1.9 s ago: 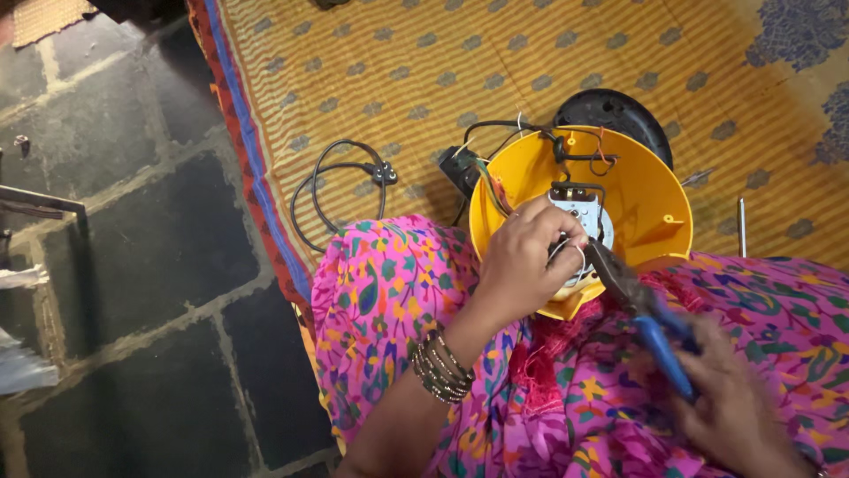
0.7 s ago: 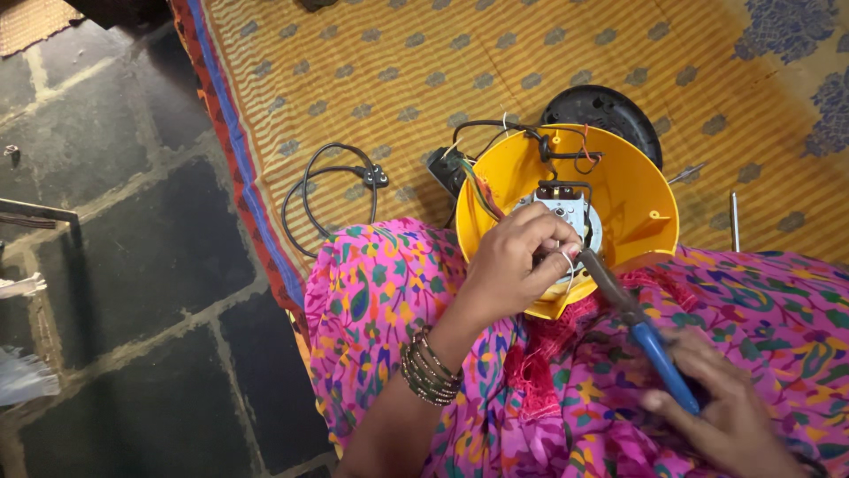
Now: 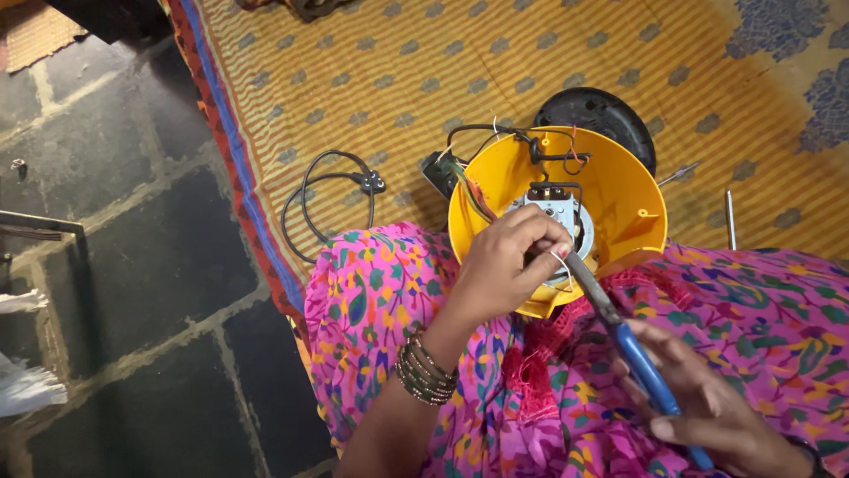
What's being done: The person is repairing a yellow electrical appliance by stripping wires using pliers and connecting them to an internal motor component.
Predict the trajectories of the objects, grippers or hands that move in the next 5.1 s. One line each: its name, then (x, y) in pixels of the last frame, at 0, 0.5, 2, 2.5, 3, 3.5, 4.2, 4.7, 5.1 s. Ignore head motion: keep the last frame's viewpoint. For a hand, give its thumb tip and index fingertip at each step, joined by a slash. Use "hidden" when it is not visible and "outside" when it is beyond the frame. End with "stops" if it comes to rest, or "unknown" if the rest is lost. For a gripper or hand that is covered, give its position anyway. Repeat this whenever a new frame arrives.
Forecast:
blue-handled pliers: (620, 329) (622, 341) (630, 341) (632, 341) (630, 326) (627, 336) (630, 338) (624, 337) (624, 332)
left hand: (567, 250)/(563, 246) (574, 259)/(570, 254) (571, 264)/(569, 260) (567, 270)/(564, 264) (561, 259)/(559, 253) (569, 260)/(565, 257) (566, 269)/(561, 263) (561, 259)/(561, 251) (564, 258)/(562, 255)
right hand: (659, 432)/(634, 335) (662, 458)/(612, 359) (683, 441)/(659, 415) (670, 434)/(669, 417) (653, 409)/(633, 371) (683, 446)/(640, 396) (656, 412)/(639, 387) (645, 429)/(621, 376) (658, 431)/(627, 389)

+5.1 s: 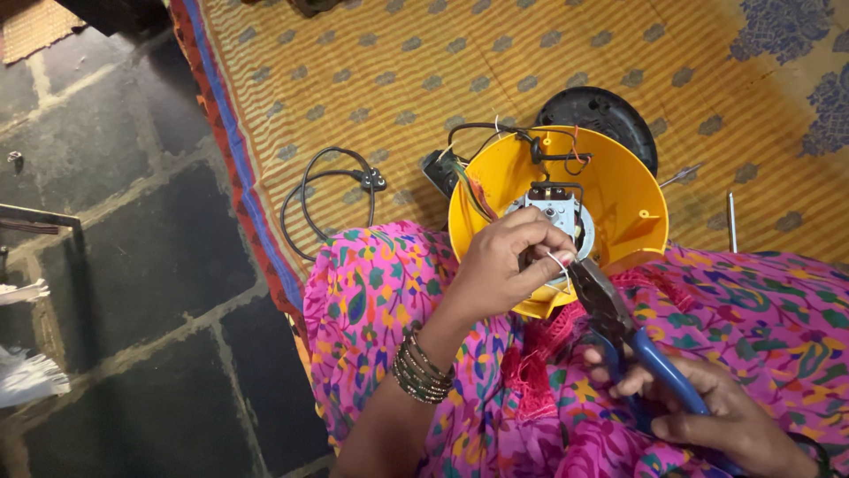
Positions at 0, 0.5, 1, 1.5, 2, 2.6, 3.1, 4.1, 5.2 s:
blue-handled pliers: (626, 333) (633, 323) (630, 336) (632, 338) (634, 313) (625, 322) (625, 315) (627, 340) (633, 342)
right hand: (660, 434)/(628, 391) (647, 380)/(647, 340) (670, 433)/(635, 386) (671, 429)/(645, 393) (653, 377)/(656, 338) (646, 431)/(646, 403) (644, 396)/(630, 355) (662, 451)/(635, 422) (689, 456)/(643, 411)

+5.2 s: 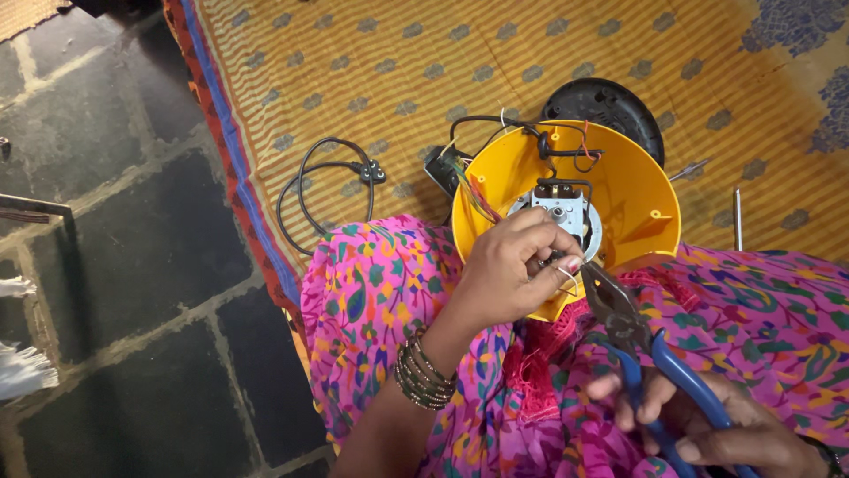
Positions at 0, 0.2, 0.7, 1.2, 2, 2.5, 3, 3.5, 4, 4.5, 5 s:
blue-handled pliers: (637, 340) (637, 340) (635, 333) (635, 317) (628, 341) (629, 341) (632, 342) (634, 310) (638, 335) (627, 340) (630, 339)
right hand: (693, 456)/(646, 410) (692, 452)/(654, 420) (657, 407)/(647, 378) (638, 394)/(652, 350) (691, 405)/(634, 392) (689, 408)/(630, 391) (684, 406)/(643, 389) (635, 363)/(653, 324) (644, 417)/(617, 349) (690, 421)/(606, 368) (702, 412)/(629, 376)

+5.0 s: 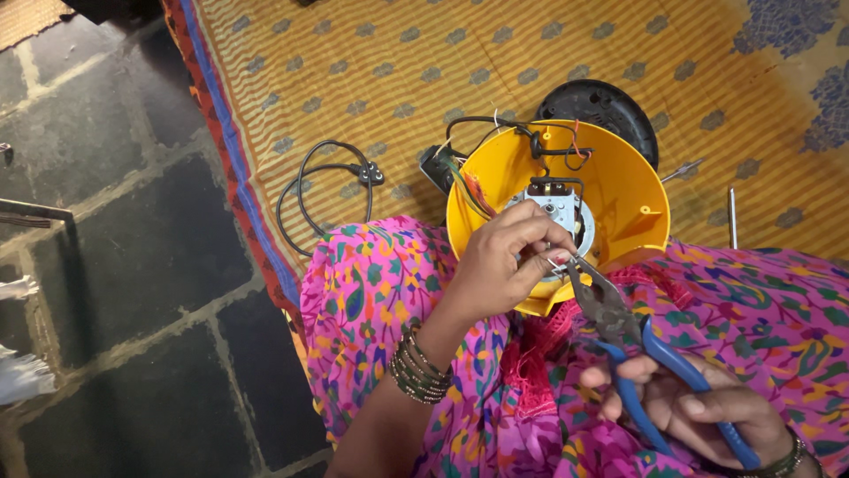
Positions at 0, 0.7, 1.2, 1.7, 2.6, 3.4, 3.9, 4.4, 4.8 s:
right hand: (697, 406)/(626, 372) (636, 401)/(629, 383) (642, 401)/(612, 343) (663, 421)/(611, 378) (643, 380)/(635, 336) (630, 407)/(627, 390) (635, 415)/(631, 388) (642, 406)/(633, 390) (644, 410)/(642, 394)

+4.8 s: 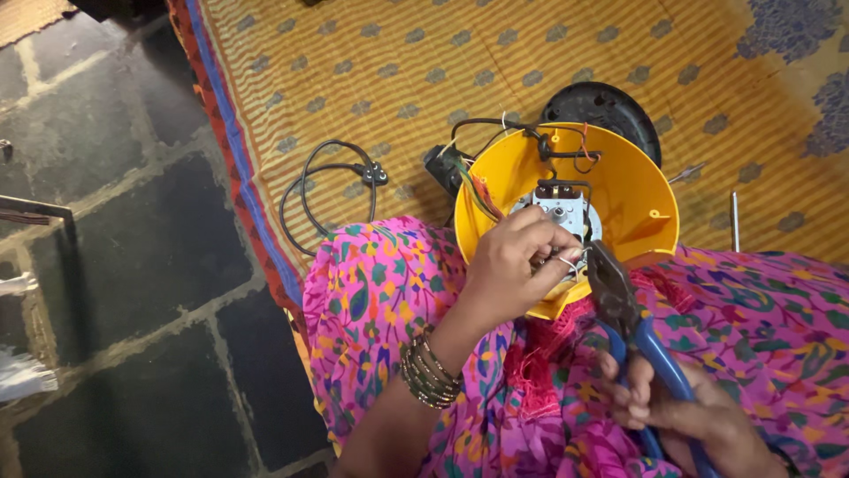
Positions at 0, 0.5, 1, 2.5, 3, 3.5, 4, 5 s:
blue-handled pliers: (626, 327) (619, 326) (611, 327) (613, 330) (612, 327) (612, 326) (610, 318) (594, 268)
thin white wire: (568, 262) (569, 260) (564, 255) (564, 252) (564, 253) (565, 252) (562, 252) (547, 228)
left hand: (577, 254)/(570, 249) (578, 253)/(571, 248) (572, 250)/(565, 243) (572, 244)/(564, 240) (571, 244)/(564, 239) (571, 241)/(562, 238) (568, 241)/(562, 236) (549, 204)/(541, 200)
right hand: (647, 413)/(645, 398) (645, 416)/(643, 395) (637, 420)/(635, 398) (636, 426)/(633, 398) (636, 424)/(636, 399) (632, 425)/(635, 399) (626, 412)/(631, 392) (608, 356)/(608, 332)

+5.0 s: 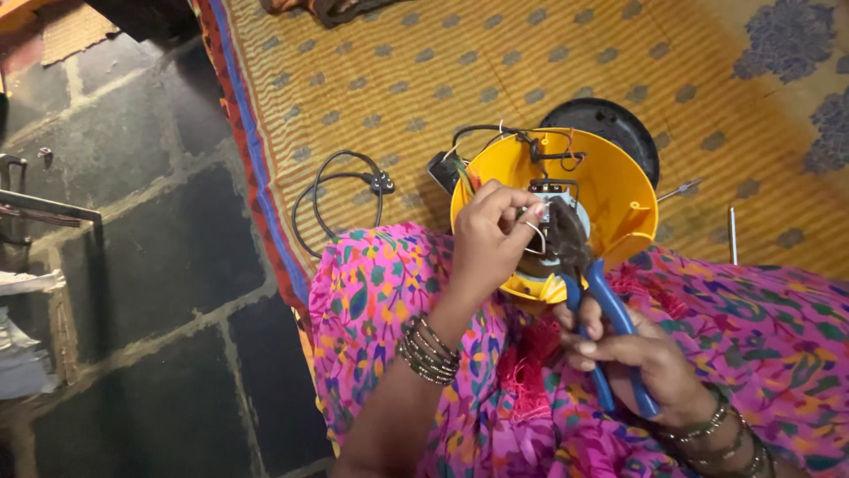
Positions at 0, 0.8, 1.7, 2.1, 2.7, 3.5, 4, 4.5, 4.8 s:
blue-handled pliers: (581, 270) (583, 281) (583, 286) stops
thin white wire: (537, 231) (535, 236) (537, 237) (541, 245) (544, 249) stops
left hand: (539, 209)/(532, 205) (539, 212)/(534, 208) (543, 217)/(538, 213) (548, 225)/(543, 219) (552, 225)/(558, 205) (545, 227)/(541, 222) stops
right hand: (594, 353)/(595, 330) (596, 363)/(578, 337) (600, 370)/(571, 344) (590, 360)/(576, 346) (580, 357)/(579, 346) (584, 356)/(579, 337) (584, 359)/(581, 344) (588, 369)/(585, 355) (586, 360)/(582, 348)

